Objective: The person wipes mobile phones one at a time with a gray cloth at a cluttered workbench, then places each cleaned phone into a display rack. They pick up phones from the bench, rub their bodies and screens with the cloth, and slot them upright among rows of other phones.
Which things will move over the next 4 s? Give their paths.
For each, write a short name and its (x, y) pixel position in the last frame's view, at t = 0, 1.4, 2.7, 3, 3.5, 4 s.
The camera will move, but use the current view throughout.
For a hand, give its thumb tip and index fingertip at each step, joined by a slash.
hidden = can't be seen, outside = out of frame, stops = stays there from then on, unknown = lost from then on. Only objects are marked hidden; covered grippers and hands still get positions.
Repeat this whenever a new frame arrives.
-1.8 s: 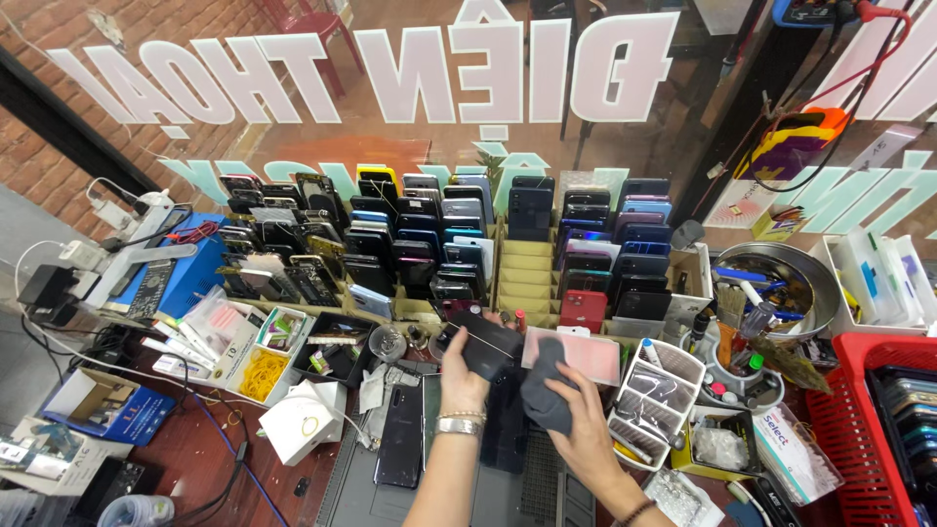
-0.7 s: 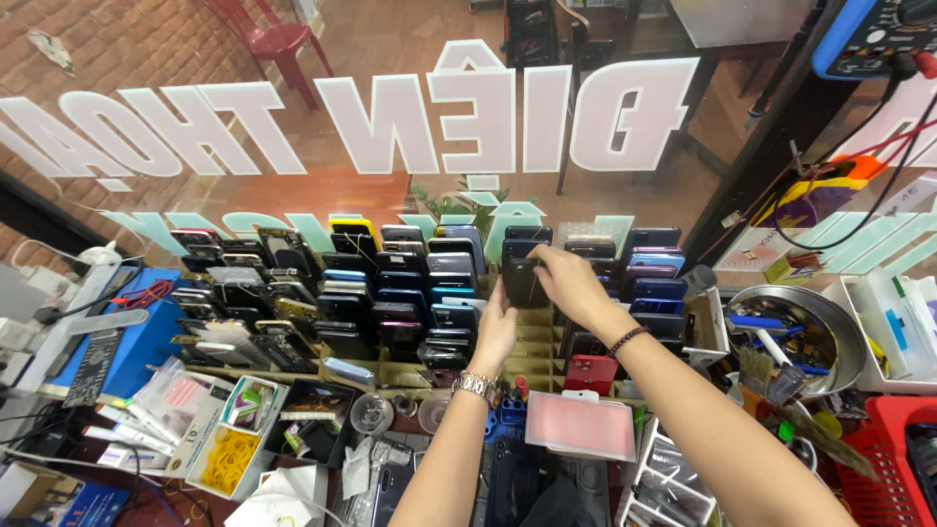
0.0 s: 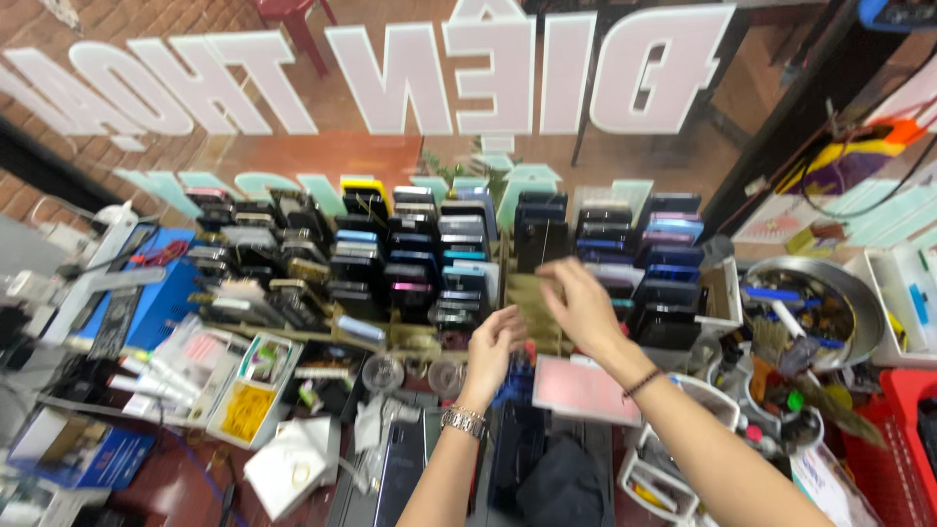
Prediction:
gray cloth: (562, 483) (538, 444) (508, 435) (517, 407) (555, 500) (555, 500)
dark blue phone: (512, 444) (523, 411) (468, 380) (483, 380) (502, 365) (531, 257)
left hand: (510, 325)/(518, 305) (498, 433)/(540, 424) (457, 401)/(487, 387) (487, 395)/(490, 380) (501, 364)/(495, 345) (500, 265)/(495, 233)
right hand: (545, 290)/(545, 275) (528, 484)/(543, 429) (516, 494)/(512, 449) (512, 417)/(536, 372) (555, 392)/(563, 366) (552, 243)/(552, 225)

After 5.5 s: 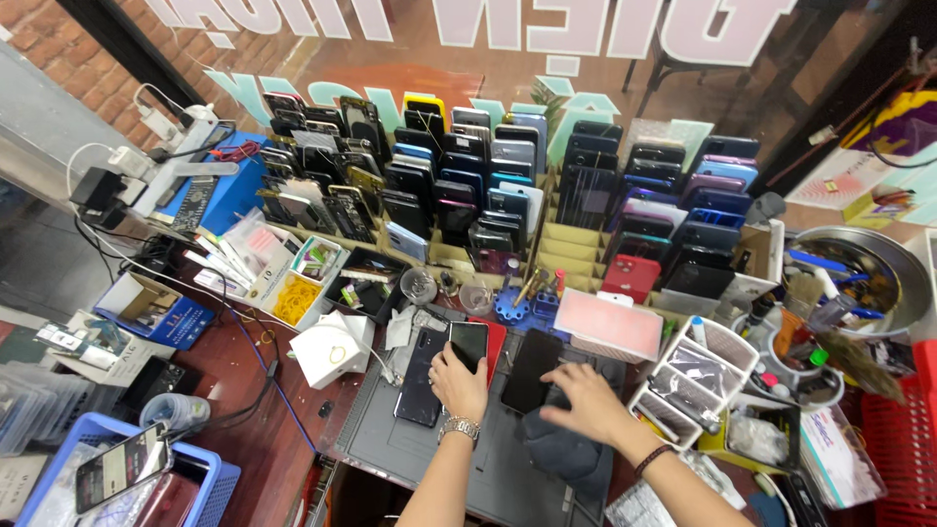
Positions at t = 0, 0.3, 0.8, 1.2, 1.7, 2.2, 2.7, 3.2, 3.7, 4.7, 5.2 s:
gray cloth: (561, 444) (554, 437) (522, 370) (594, 320) (585, 310) (575, 432) (578, 439) (578, 439) (578, 439) (578, 439) (558, 448)
black phone with silver edges: (467, 348) (469, 355) (486, 341) (557, 391) (556, 378) (506, 333) (545, 334) (579, 211) (578, 219) (573, 208) (573, 208)
left hand: (484, 359)/(446, 340) (487, 368)/(443, 343) (496, 342)/(500, 337) (542, 367)/(549, 348) (544, 350)/(547, 327) (486, 309)/(496, 297) (541, 293)/(540, 290) (554, 220)/(558, 195) (558, 232)/(556, 206) (444, 355)/(413, 338) (439, 356)/(415, 345)
right hand: (544, 415)/(543, 377) (554, 476)/(531, 406) (519, 394)/(539, 336) (583, 320)/(598, 292) (571, 308)/(593, 273) (556, 422)/(569, 383) (565, 296)/(561, 285) (596, 202)/(597, 193) (594, 213)/(593, 198) (542, 385)/(540, 372) (560, 480)/(531, 402)

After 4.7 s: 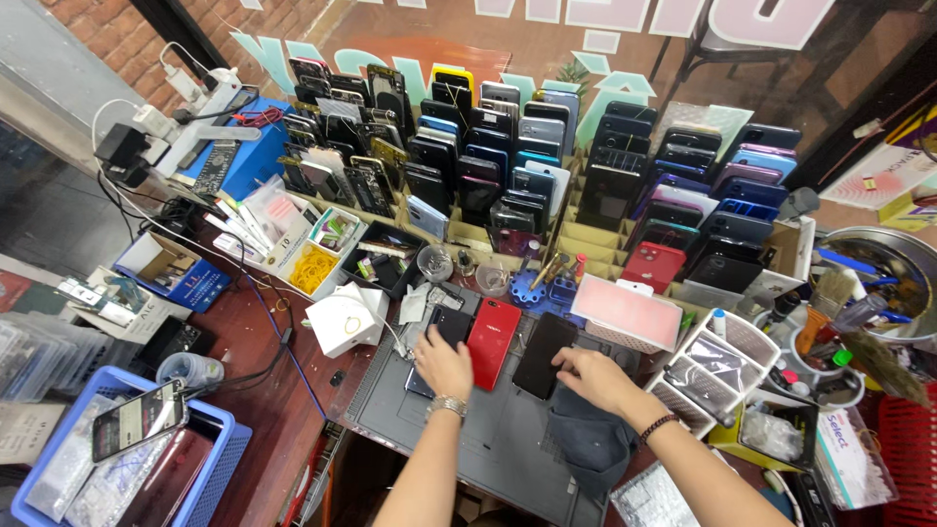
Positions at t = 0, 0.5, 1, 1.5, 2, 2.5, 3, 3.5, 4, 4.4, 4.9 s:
gray cloth: (590, 436) (571, 439) (518, 334) (584, 285) (609, 283) (578, 302) (615, 269) (560, 351) (551, 342) (582, 409) (582, 409)
navy Samsung phone: (439, 344) (446, 349) (488, 308) (556, 343) (562, 335) (556, 338) (567, 354) (522, 313) (511, 300) (546, 303) (606, 201)
left hand: (461, 339)/(431, 321) (456, 340)/(433, 327) (495, 313)/(498, 299) (542, 317)/(549, 301) (559, 319)/(551, 294) (541, 303)/(551, 290) (561, 328)/(553, 296) (517, 297)/(523, 288) (492, 283)/(506, 289) (533, 269)/(540, 266) (580, 206)/(577, 189)
right hand: (560, 376)/(558, 363) (573, 471)/(547, 391) (520, 348)/(542, 289) (577, 292)/(609, 253) (597, 288)/(618, 263) (581, 296)/(602, 266) (600, 267)/(628, 242) (560, 348)/(587, 300) (544, 354)/(569, 310) (594, 304)/(604, 274) (629, 194)/(630, 179)

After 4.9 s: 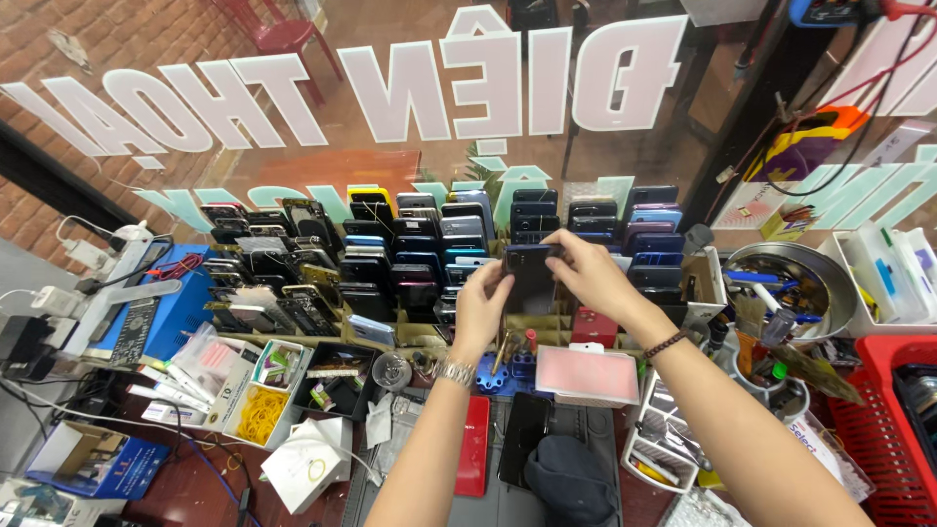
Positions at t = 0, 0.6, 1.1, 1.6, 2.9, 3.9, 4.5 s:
gray cloth: (570, 477) (570, 477) (570, 477) (552, 477) (521, 385) (569, 488) (569, 488)
glossy black phone: (523, 438) (523, 438) (523, 438) (523, 418) (541, 449) (534, 382) (529, 310)
left hand: (511, 282)/(505, 265) (519, 295)/(519, 294) (497, 314)/(500, 310) (521, 425)/(500, 410) (503, 397)/(530, 393) (533, 372)/(525, 354) (507, 323)/(509, 313)
right hand: (549, 264)/(547, 250) (553, 287)/(550, 275) (554, 318)/(554, 304) (562, 514)/(531, 440) (527, 388)/(544, 345) (544, 359)/(536, 342) (541, 305)/(535, 294)

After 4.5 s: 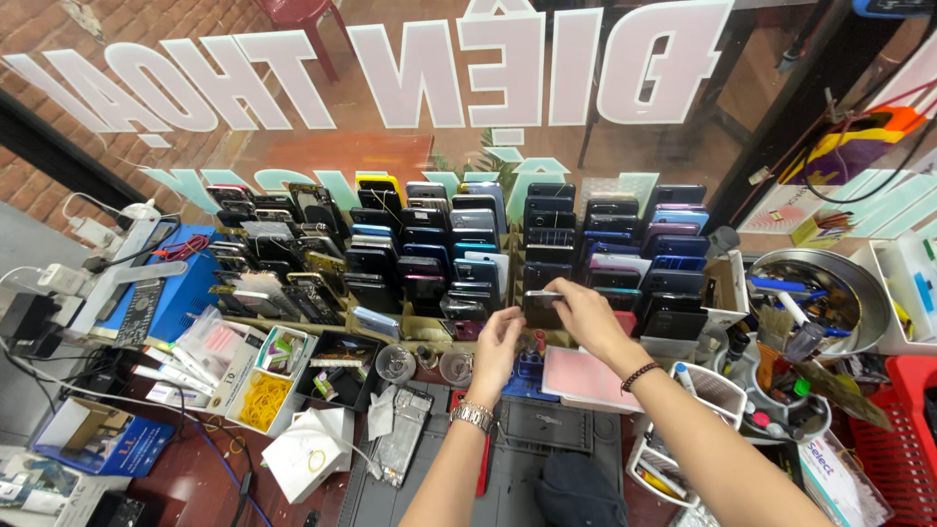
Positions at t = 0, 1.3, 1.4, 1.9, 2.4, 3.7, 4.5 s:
gray cloth: (577, 492) (551, 475) (547, 446) (555, 367) (534, 391) (533, 418) (579, 477)
red Oppo phone: (480, 454) (473, 437) (474, 439) (571, 472) (563, 471) (473, 398) (566, 375)
left hand: (519, 320)/(521, 309) (478, 416)/(462, 407) (485, 410)/(472, 399) (510, 394)/(540, 386) (498, 386)/(532, 371) (456, 368)/(474, 357) (562, 349)/(561, 333)
right hand: (555, 303)/(550, 291) (569, 503)/(539, 439) (549, 464)/(547, 402) (547, 382)/(567, 338) (541, 400)/(544, 351) (517, 419)/(540, 377) (582, 345)/(579, 321)

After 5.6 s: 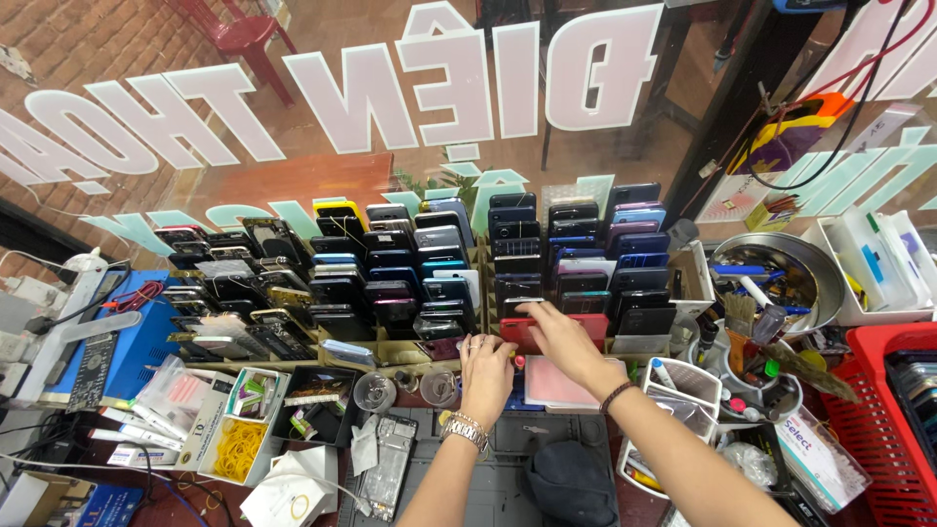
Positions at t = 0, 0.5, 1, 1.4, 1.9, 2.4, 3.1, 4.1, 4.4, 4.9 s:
red iPhone: (590, 329) (577, 330) (573, 335) (489, 422) (502, 445) (515, 455) stops
dark teal phone: (584, 303) (584, 303) (584, 303) (584, 303) (584, 303) (575, 311) (543, 335) (453, 451) stops
left hand: (507, 361)/(514, 347) (538, 342)/(542, 334) (528, 345)/(524, 327) (478, 382)/(480, 372) (494, 404)/(485, 398) (497, 395)/(494, 396) (516, 329)/(514, 307) (461, 400)/(448, 389) (524, 337)/(523, 331) (553, 302)/(545, 281)
right hand: (530, 328)/(522, 309) (585, 326)/(581, 311) (578, 321)/(579, 311) (510, 381)/(514, 367) (562, 461)/(545, 441) (588, 308)/(583, 282) (551, 308)/(556, 298) (530, 354)/(528, 350) (580, 292)/(580, 271) (587, 300)/(587, 278)

